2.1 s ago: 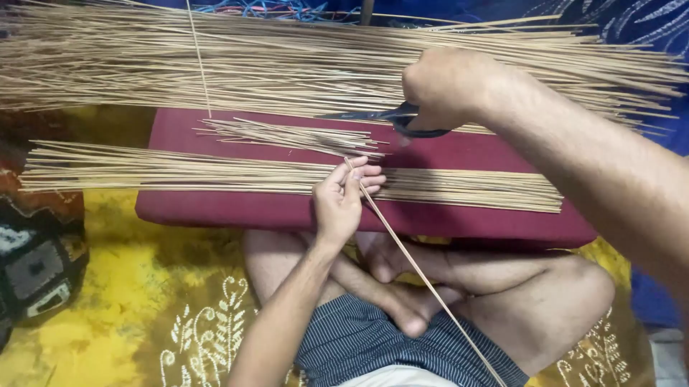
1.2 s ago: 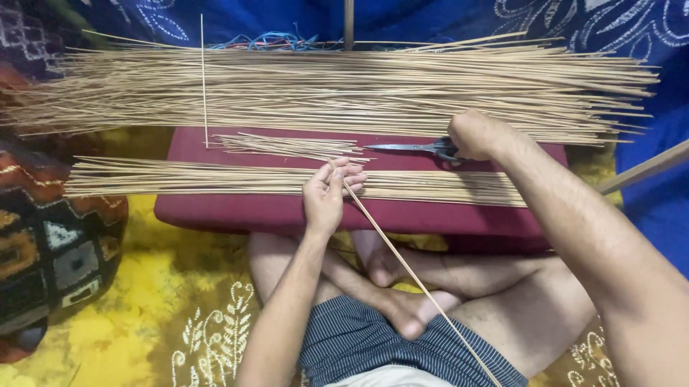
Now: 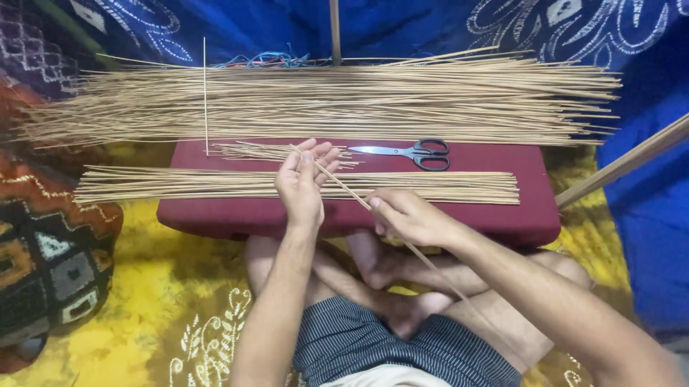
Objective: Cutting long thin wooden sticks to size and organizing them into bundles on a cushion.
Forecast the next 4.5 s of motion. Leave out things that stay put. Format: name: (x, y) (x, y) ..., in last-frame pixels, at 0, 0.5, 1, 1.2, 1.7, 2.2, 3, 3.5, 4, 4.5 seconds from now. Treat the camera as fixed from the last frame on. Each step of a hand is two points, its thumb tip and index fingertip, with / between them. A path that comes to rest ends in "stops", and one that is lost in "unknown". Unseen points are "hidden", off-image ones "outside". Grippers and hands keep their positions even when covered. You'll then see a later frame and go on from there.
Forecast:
pair of long thin wooden sticks: (405, 241) (468, 211) (455, 201) (466, 201) (438, 184) (337, 183) (309, 178) (320, 181) stops
left hand: (304, 153)/(310, 140) (247, 153)/(253, 142) (369, 181)/(373, 159) (387, 196)/(390, 186) (341, 179)/(342, 177) (351, 177)/(354, 176) (383, 174)/(383, 176) (396, 173)/(396, 173) (397, 176)/(395, 162) (388, 180)/(387, 167)
right hand: (379, 202)/(371, 220) (423, 202)/(420, 209) (412, 194)/(410, 194) (412, 194)/(405, 196) (465, 186)/(460, 187) (465, 186)/(467, 189) (518, 181)/(510, 175) (523, 185)/(522, 176) (518, 185)/(521, 176) (524, 191)/(523, 181)

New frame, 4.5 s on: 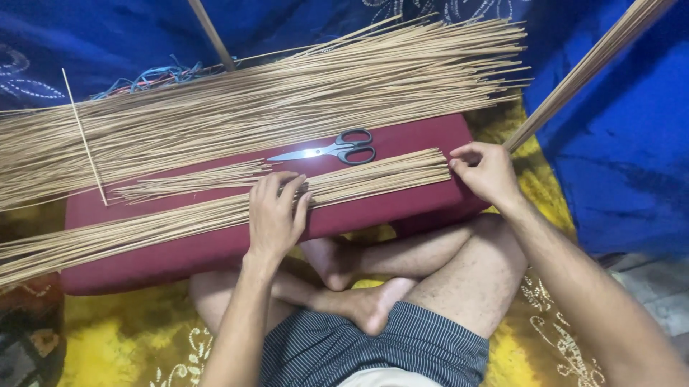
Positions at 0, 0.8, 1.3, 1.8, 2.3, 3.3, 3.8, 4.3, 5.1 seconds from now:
short wooden stick offcut: (84, 138) (84, 138) (126, 133) (200, 174) hidden hidden hidden hidden hidden
long thin wooden stick: hidden hidden hidden hidden hidden (207, 161) (241, 195) (209, 206) (222, 194)
left hand: (309, 192)/(305, 178) (120, 198)/(111, 191) (98, 194)/(98, 189) (159, 186)/(162, 186) (183, 174)/(184, 165) (241, 164)/(237, 147) (237, 194)/(233, 192) (337, 189)/(340, 186) (322, 189)/(324, 176)
right hand: (454, 167)/(451, 156) (286, 164)/(288, 157) (235, 164)/(236, 154) (262, 173)/(262, 172) (281, 138)/(284, 137) (306, 139)/(308, 134) (395, 170)/(394, 164) (351, 188)/(352, 186) (439, 163)/(439, 157)

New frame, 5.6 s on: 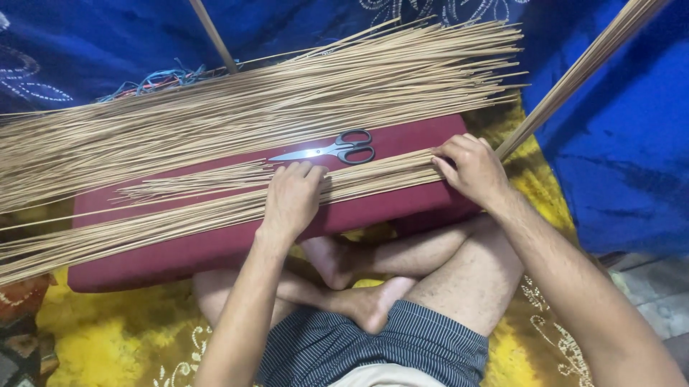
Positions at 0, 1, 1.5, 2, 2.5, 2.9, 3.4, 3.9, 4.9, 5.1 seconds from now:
long thin wooden stick: (224, 192) (224, 195) (229, 203) (229, 204) (228, 206) (226, 211) (246, 215) (267, 207) (324, 211) (340, 210)
left hand: (322, 183)/(324, 174) (309, 183)/(321, 172) (315, 186)/(322, 185) (317, 184)/(320, 190) (315, 186)/(322, 189) (311, 192)/(313, 199) (343, 202)/(346, 200) (290, 205)/(287, 205) (318, 213)/(311, 211) (290, 205)/(285, 205)
right hand: (436, 161)/(436, 155) (448, 154)/(441, 142) (449, 152)/(464, 130) (451, 151)/(465, 131) (454, 149)/(464, 136) (453, 151)/(462, 139) (376, 203)/(368, 191) (413, 194)/(411, 189) (372, 224)/(363, 221) (380, 223)/(374, 219)

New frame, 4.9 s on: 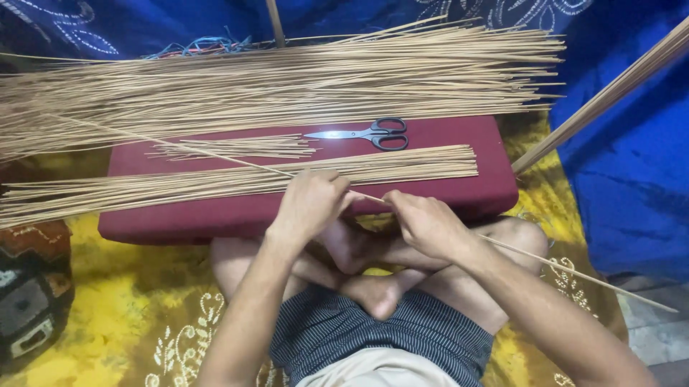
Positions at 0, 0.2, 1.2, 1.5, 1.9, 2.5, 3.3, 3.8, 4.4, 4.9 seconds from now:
black-handled scissors: (364, 134) (364, 134) (364, 134) (364, 134) (364, 134) (363, 132) (335, 131) (318, 149) stops
long thin wooden stick: (355, 193) (371, 195) (379, 192) (375, 188) (358, 193) (340, 189) (346, 199) stops
left hand: (349, 194)/(342, 192) (322, 184)/(317, 183) (335, 177)/(324, 157) (318, 155)/(317, 135) (309, 156)/(316, 145) (302, 162)/(311, 153) (302, 167)/(313, 157) (309, 167)/(320, 158) (313, 167)/(324, 160) (315, 168)/(326, 162)
right hand: (402, 211)/(392, 208) (411, 211)/(403, 207) (392, 201)/(383, 200) (393, 195)/(379, 199) (386, 206)/(374, 209) (392, 143)/(391, 137) (355, 164)/(381, 139) (345, 157)/(361, 140) stops

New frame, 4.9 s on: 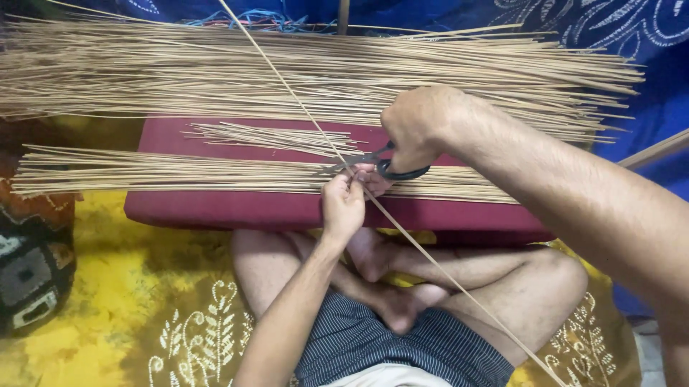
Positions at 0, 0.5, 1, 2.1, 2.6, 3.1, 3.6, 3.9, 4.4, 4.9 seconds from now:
black-handled scissors: (372, 158) (375, 158) (377, 161) (412, 135) (415, 141) (419, 136) stops
long thin wooden stick: (383, 211) (384, 211) (387, 216) (443, 282) (441, 282) (440, 233) (487, 211) (490, 211) (438, 185) (357, 179)
left hand: (360, 172)/(373, 168) (361, 171)/(375, 166) (364, 174)/(375, 173) (359, 174)/(372, 170) (356, 175)/(367, 171) (321, 143)/(331, 135) (278, 146)/(205, 152) (391, 197)/(397, 186) (344, 180)/(346, 174) (358, 177)/(359, 175)
right hand: (403, 169)/(417, 150) (403, 168)/(415, 147) (398, 183)/(413, 157) (442, 149)/(441, 121) (454, 147)/(452, 137) (401, 197)/(394, 215) (430, 194)/(417, 197) (421, 200)/(408, 197) (485, 190)/(484, 193) (495, 189)/(494, 186)

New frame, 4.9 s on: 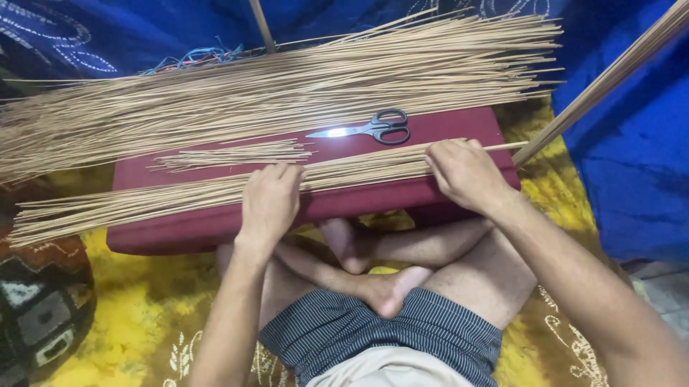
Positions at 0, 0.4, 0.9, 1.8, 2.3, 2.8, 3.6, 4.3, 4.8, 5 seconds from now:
long thin wooden stick: (301, 178) (265, 185) (262, 185) (263, 184) (258, 183) hidden hidden hidden hidden hidden
short wooden stick offcut: (269, 135) (269, 135) (269, 135) hidden hidden (268, 135) (245, 144) hidden hidden hidden
left hand: (300, 176)/(302, 174) (334, 174)/(339, 171) (342, 164)/(349, 161) (337, 166)/(338, 163) (329, 162)/(331, 156) (261, 159)/(262, 157) (228, 150)/(231, 147) (244, 163)/(260, 152) stops
right hand: (431, 162)/(432, 160) (411, 166)/(411, 164) (476, 152)/(477, 140) (469, 150)/(471, 139) (473, 136)/(471, 131) (335, 133)/(336, 129) (301, 148)/(305, 147) (309, 130)/(314, 129) (307, 117)/(310, 117) (305, 108)/(308, 107)

